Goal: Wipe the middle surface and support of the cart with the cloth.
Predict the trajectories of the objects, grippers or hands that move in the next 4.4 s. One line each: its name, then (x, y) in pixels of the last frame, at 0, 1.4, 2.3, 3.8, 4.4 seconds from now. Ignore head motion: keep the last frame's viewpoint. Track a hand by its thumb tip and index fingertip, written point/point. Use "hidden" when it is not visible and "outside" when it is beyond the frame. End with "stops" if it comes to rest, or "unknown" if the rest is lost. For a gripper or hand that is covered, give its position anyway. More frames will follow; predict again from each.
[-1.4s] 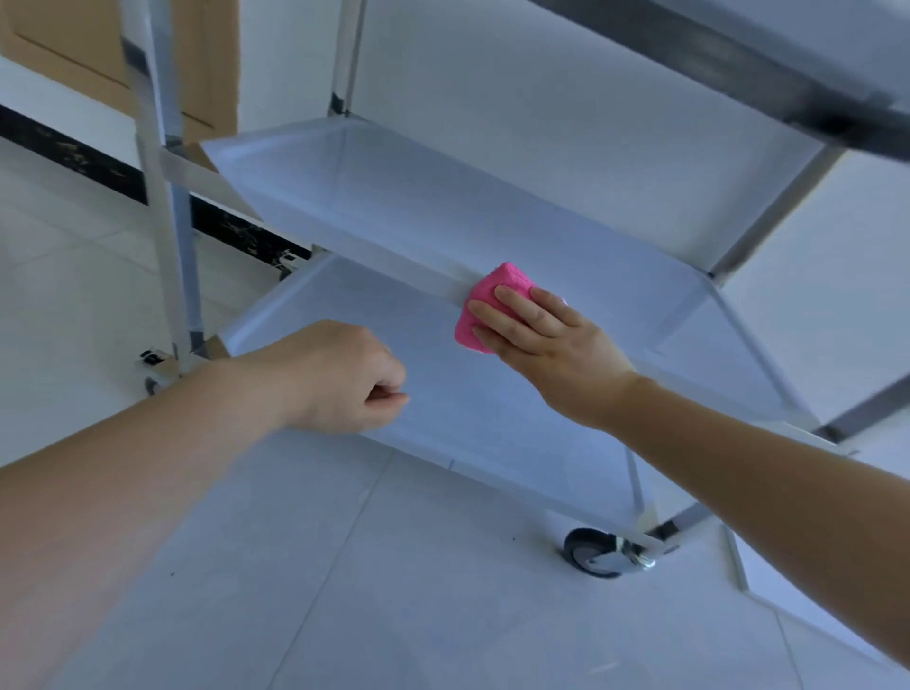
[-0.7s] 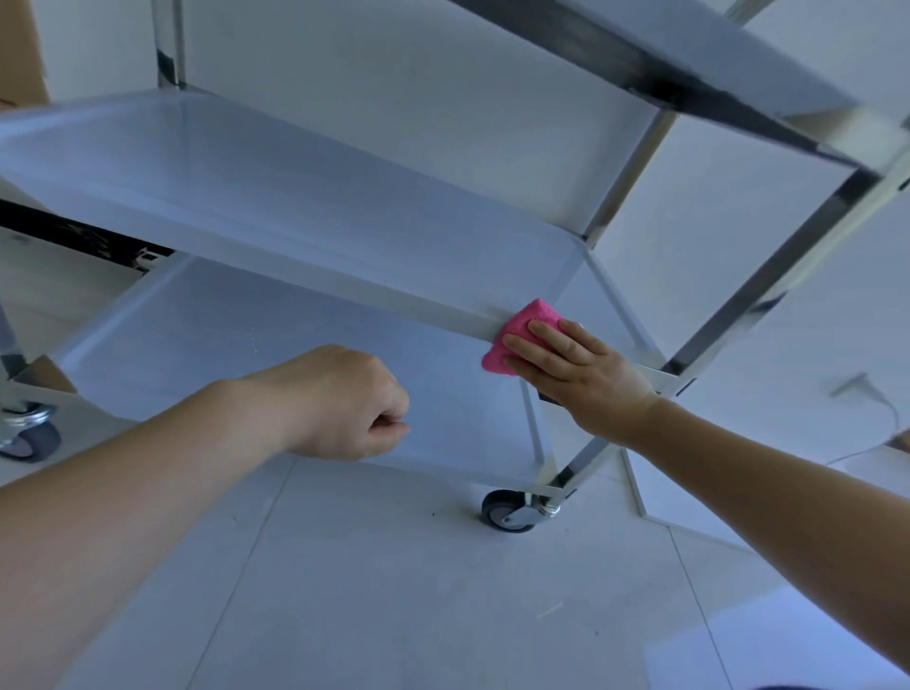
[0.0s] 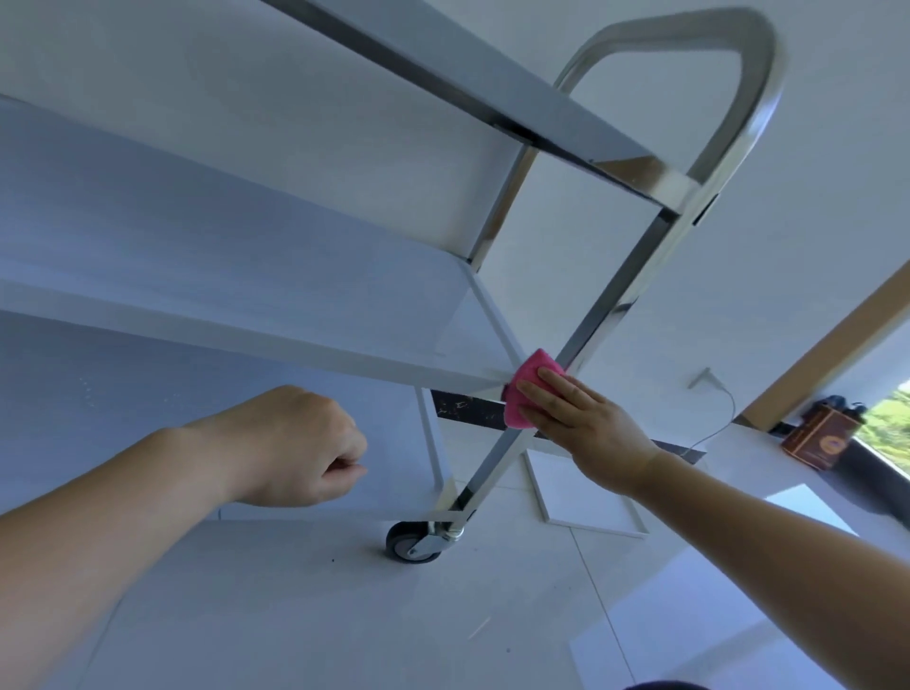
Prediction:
pink cleaning cloth: (532, 387) (612, 300) (601, 239) outside hidden
left hand: (363, 460)/(322, 453) (402, 446)/(356, 440) (385, 434)/(337, 428) outside unknown
right hand: (556, 423)/(519, 395) (626, 348)/(630, 287) (632, 266)/(599, 240) outside unknown

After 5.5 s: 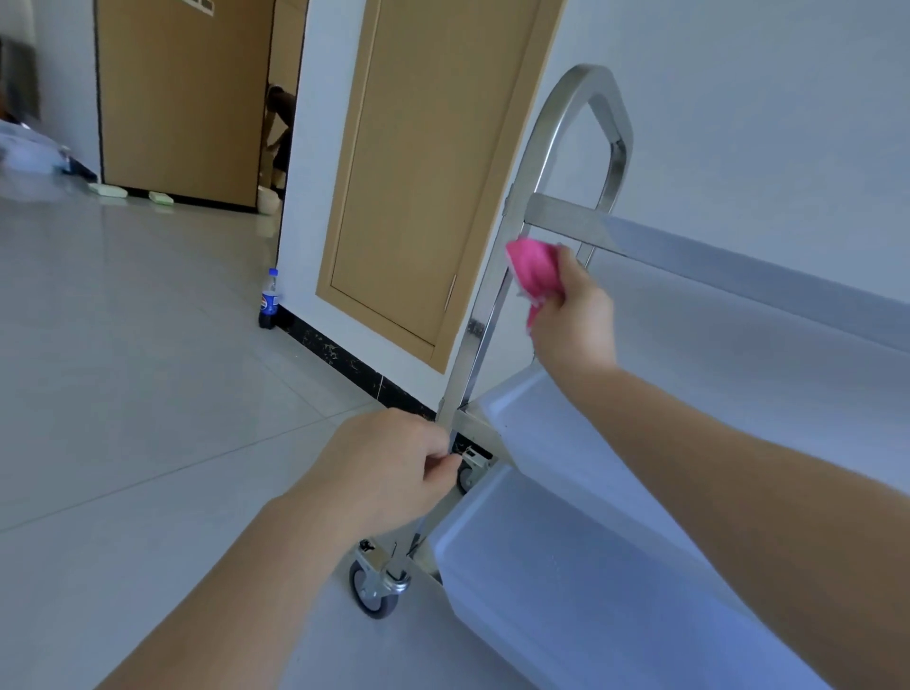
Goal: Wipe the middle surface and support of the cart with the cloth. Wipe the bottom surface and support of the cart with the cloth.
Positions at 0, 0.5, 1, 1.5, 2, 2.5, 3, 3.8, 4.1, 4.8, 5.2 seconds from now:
pink cleaning cloth: (536, 270) (456, 388) (534, 535) outside outside outside outside outside outside outside outside
left hand: (454, 454)/(409, 472) (417, 461)/(372, 477) (504, 517)/(525, 473) (627, 665)/(602, 663) outside outside outside outside outside outside outside
right hand: (565, 303)/(542, 250) (477, 417)/(465, 375) (552, 535)/(526, 502) outside outside outside outside outside outside outside outside

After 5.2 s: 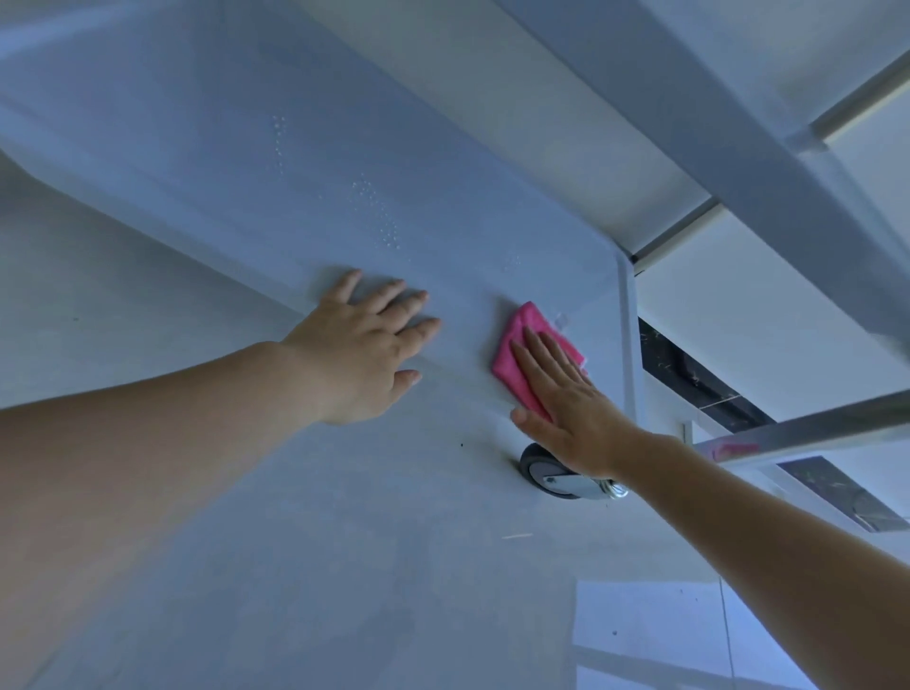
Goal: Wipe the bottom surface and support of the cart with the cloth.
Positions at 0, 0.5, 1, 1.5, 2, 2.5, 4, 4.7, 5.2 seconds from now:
pink cleaning cloth: (535, 356) (547, 329) (593, 252) (576, 229) (486, 310) (469, 310) (463, 208) (365, 280) (378, 246)
left hand: (423, 364)/(442, 304) (426, 359)/(444, 304) (405, 310)/(417, 260) (367, 312)/(384, 264) (369, 310)/(384, 263) (318, 277)/(339, 224) (234, 241)/(264, 194) (192, 222)/(216, 160) (192, 224)/(221, 175)
right hand: (514, 407)/(520, 334) (523, 381)/(532, 319) (555, 264)/(559, 246) (538, 239)/(559, 222) (468, 385)/(467, 305) (430, 350)/(460, 293) (434, 244)/(451, 195) (341, 351)/(358, 262) (367, 297)/(371, 233)

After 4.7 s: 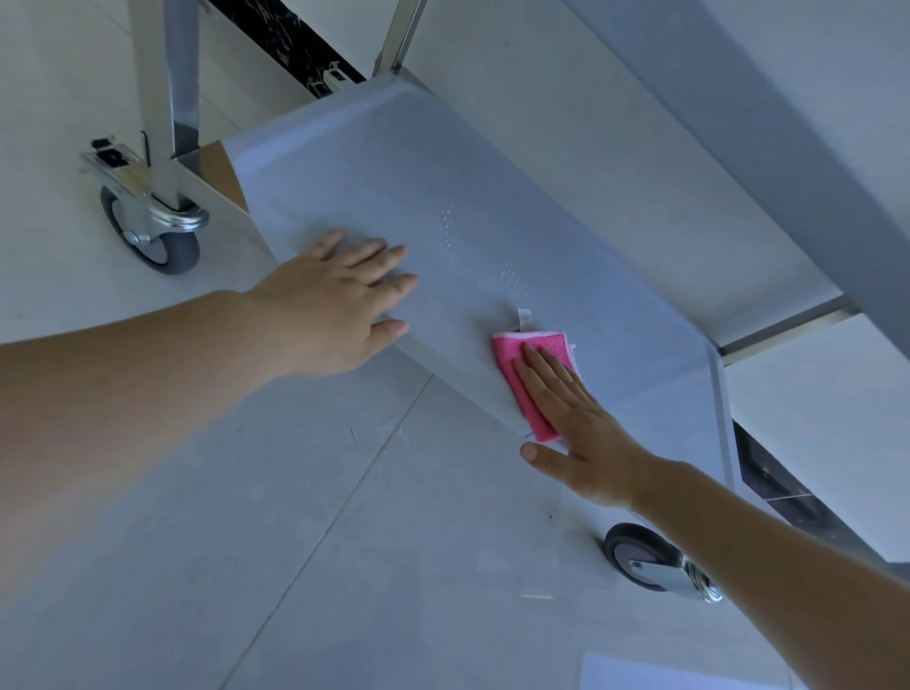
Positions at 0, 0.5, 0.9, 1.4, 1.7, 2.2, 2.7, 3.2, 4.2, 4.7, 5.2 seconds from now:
pink cleaning cloth: (536, 377) (540, 343) (579, 269) (586, 229) (557, 221) (449, 302) (411, 272) (477, 183) (356, 191) (330, 211) (419, 124)
left hand: (406, 316)/(419, 259) (405, 316)/(419, 271) (357, 258)/(379, 221) (354, 251)/(378, 217) (364, 247)/(378, 220) (360, 254)/(378, 222) (306, 214)/(324, 174) (305, 210)/(328, 171) (310, 231)/(308, 145) (214, 251)/(250, 153) (198, 250)/(243, 159)
right hand: (518, 442)/(521, 355) (532, 390)/(528, 327) (563, 289)/(569, 259) (555, 253)/(552, 231) (526, 234)/(547, 212) (428, 368)/(435, 288) (401, 325)/(405, 257) (464, 202)/(464, 172) (334, 237)/(341, 185) (330, 250)/(325, 203) (400, 134)/(402, 113)

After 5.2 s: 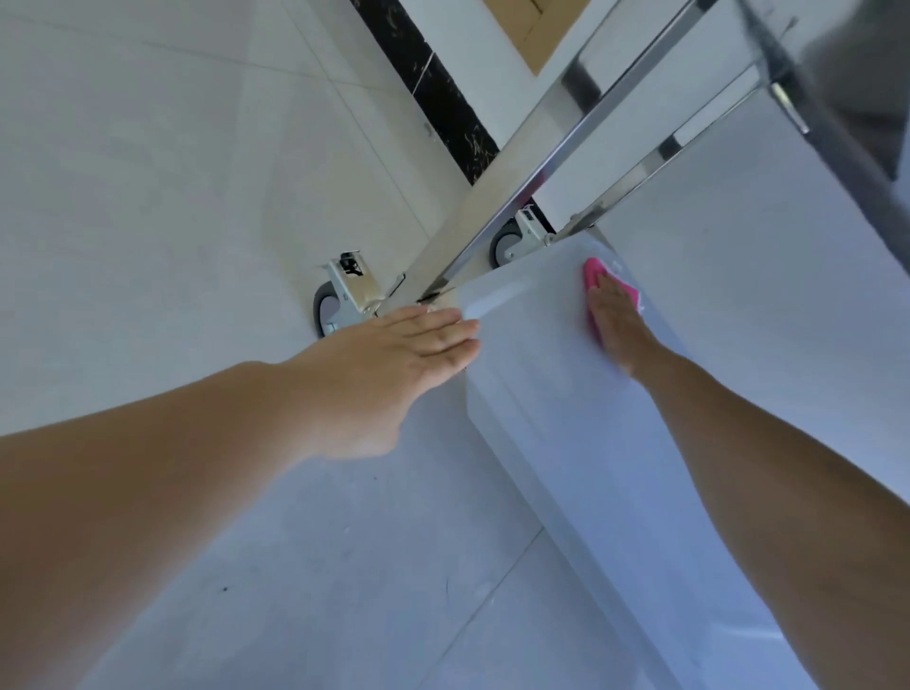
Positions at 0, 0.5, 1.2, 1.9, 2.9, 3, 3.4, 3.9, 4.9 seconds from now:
pink cleaning cloth: (609, 290) (611, 250) (530, 290) (440, 314) (541, 453) (565, 486) (667, 636) outside outside
left hand: (401, 383)/(486, 326) (401, 384)/(486, 323) (333, 424)/(423, 345) (114, 498)/(270, 428) (319, 591)/(387, 561) (345, 607)/(416, 574) outside/(550, 680) outside outside
right hand: (589, 296)/(592, 273) (578, 232)/(589, 233) (510, 322)/(510, 263) (407, 381)/(375, 313) (519, 523)/(489, 452) (540, 558)/(509, 485) outside/(607, 626) outside outside

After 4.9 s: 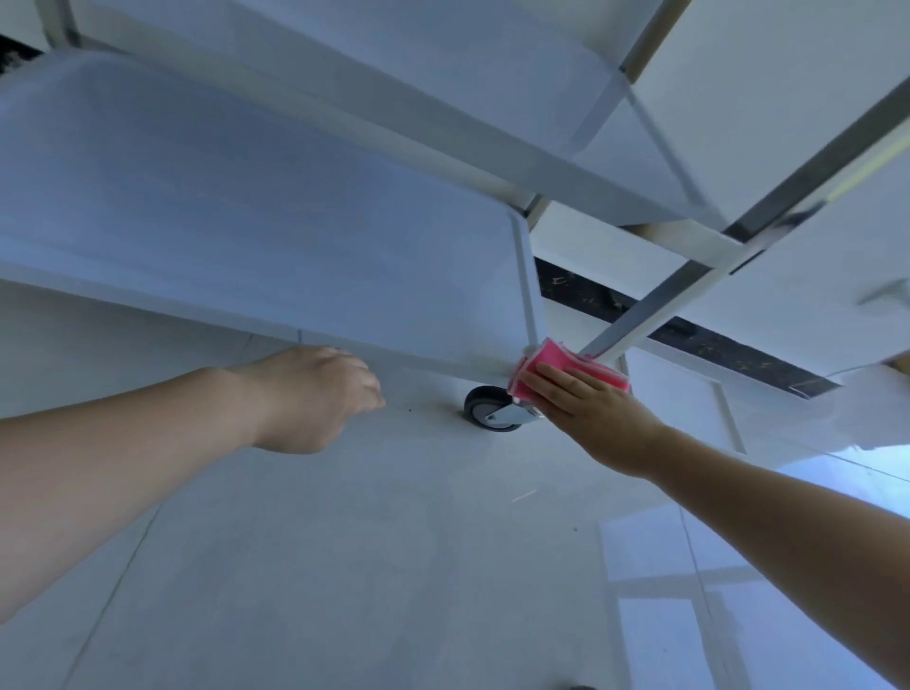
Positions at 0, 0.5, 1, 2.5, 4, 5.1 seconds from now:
pink cleaning cloth: (566, 374) (684, 289) (611, 338) outside outside hidden
left hand: (351, 405)/(394, 394) (410, 400)/(418, 409) (354, 421)/(384, 414) outside outside unknown
right hand: (569, 415)/(531, 388) (673, 331)/(643, 289) (598, 373)/(586, 341) (40, 367)/outside outside unknown

